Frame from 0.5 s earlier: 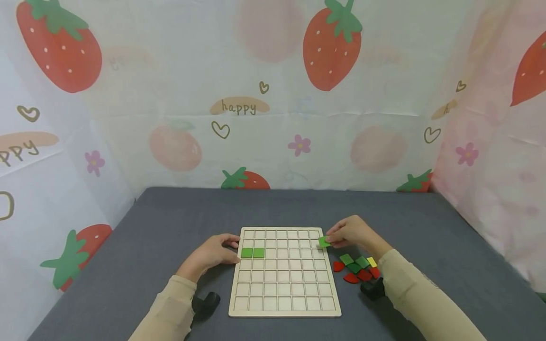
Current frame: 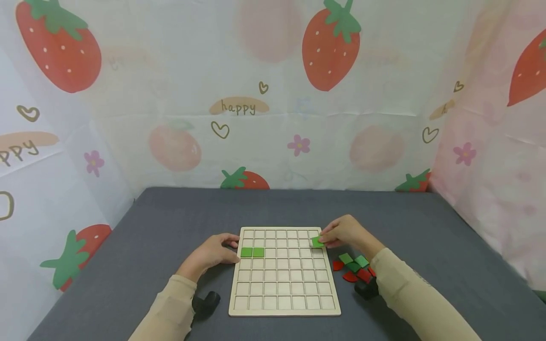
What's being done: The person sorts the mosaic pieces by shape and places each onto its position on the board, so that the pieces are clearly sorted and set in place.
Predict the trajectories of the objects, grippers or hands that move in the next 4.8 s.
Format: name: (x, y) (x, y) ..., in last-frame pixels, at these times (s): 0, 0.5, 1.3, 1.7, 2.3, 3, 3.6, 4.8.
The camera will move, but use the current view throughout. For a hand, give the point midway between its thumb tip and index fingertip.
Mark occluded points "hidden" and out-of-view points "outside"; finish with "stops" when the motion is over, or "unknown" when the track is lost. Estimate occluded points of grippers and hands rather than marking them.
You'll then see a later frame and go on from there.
lime green square tile: (317, 242) (310, 243) (296, 245) (291, 245) (282, 246) (275, 248) (273, 248) (271, 252)
right hand: (312, 233) (306, 234) (293, 236) (288, 238) (280, 238) (274, 239) (271, 240) (270, 244)

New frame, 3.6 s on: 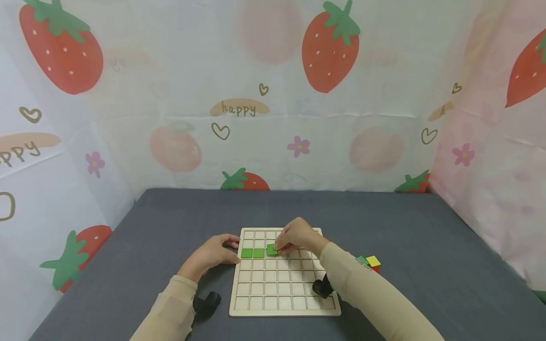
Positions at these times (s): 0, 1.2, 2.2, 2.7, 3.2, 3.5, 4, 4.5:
right hand: (272, 241) (270, 245) (270, 244) (271, 242) (290, 231) (302, 231) (324, 231) (341, 234)

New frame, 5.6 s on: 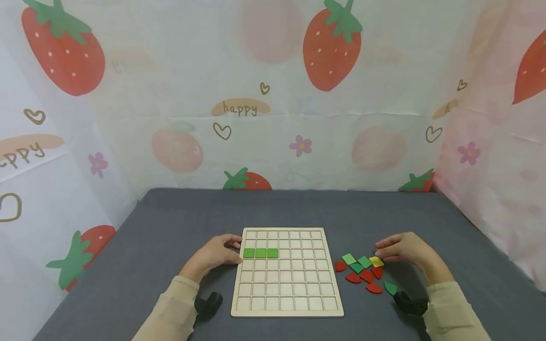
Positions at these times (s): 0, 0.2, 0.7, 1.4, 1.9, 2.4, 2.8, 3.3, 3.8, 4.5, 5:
yellow square tile: (376, 261) (376, 261) (376, 261) (376, 262) (376, 261) (373, 256) (360, 250) (340, 247) (327, 246) (312, 244) (303, 244)
right hand: (366, 245) (366, 247) (367, 253) (368, 255) (368, 254) (365, 249) (353, 244) (334, 241) (322, 238) (308, 236) (300, 236)

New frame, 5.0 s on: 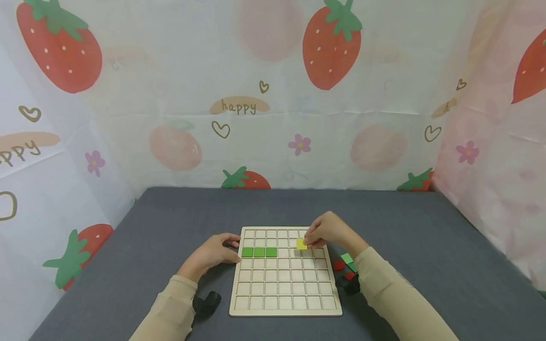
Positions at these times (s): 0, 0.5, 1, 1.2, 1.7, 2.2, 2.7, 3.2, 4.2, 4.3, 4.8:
yellow square tile: (302, 243) (294, 246) (287, 249) (286, 250) stops
right hand: (299, 236) (292, 238) (285, 239) (283, 240) (281, 241) (281, 243) (281, 244) (292, 234) (320, 236) (322, 237) (331, 239)

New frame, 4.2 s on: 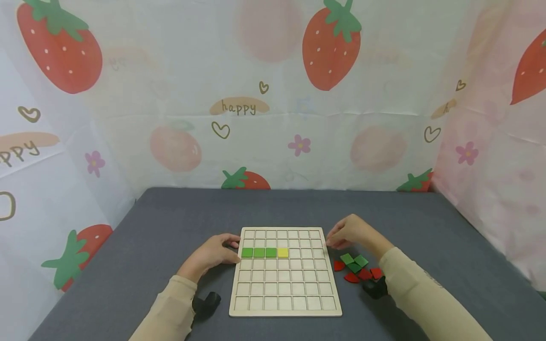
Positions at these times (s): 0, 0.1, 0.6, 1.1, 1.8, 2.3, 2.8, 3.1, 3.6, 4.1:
green square tile: (346, 259) (346, 259) (346, 259) (346, 259) (347, 259) (348, 260) (349, 259) (348, 259) (339, 248) (323, 245)
right hand: (319, 237) (322, 237) (330, 240) (336, 247) (339, 251) (340, 253) (341, 255) (341, 253) (332, 240) (317, 236)

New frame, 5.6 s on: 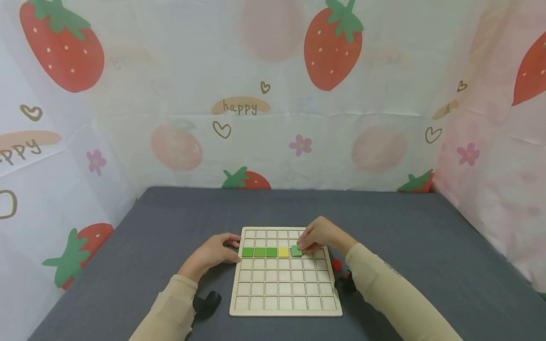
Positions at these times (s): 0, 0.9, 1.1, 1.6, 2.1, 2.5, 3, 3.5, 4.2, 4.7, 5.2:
right hand: (293, 241) (292, 243) (291, 243) (302, 237) (322, 236) (332, 240) (342, 244) (351, 251) (357, 259) (359, 260) (357, 254)

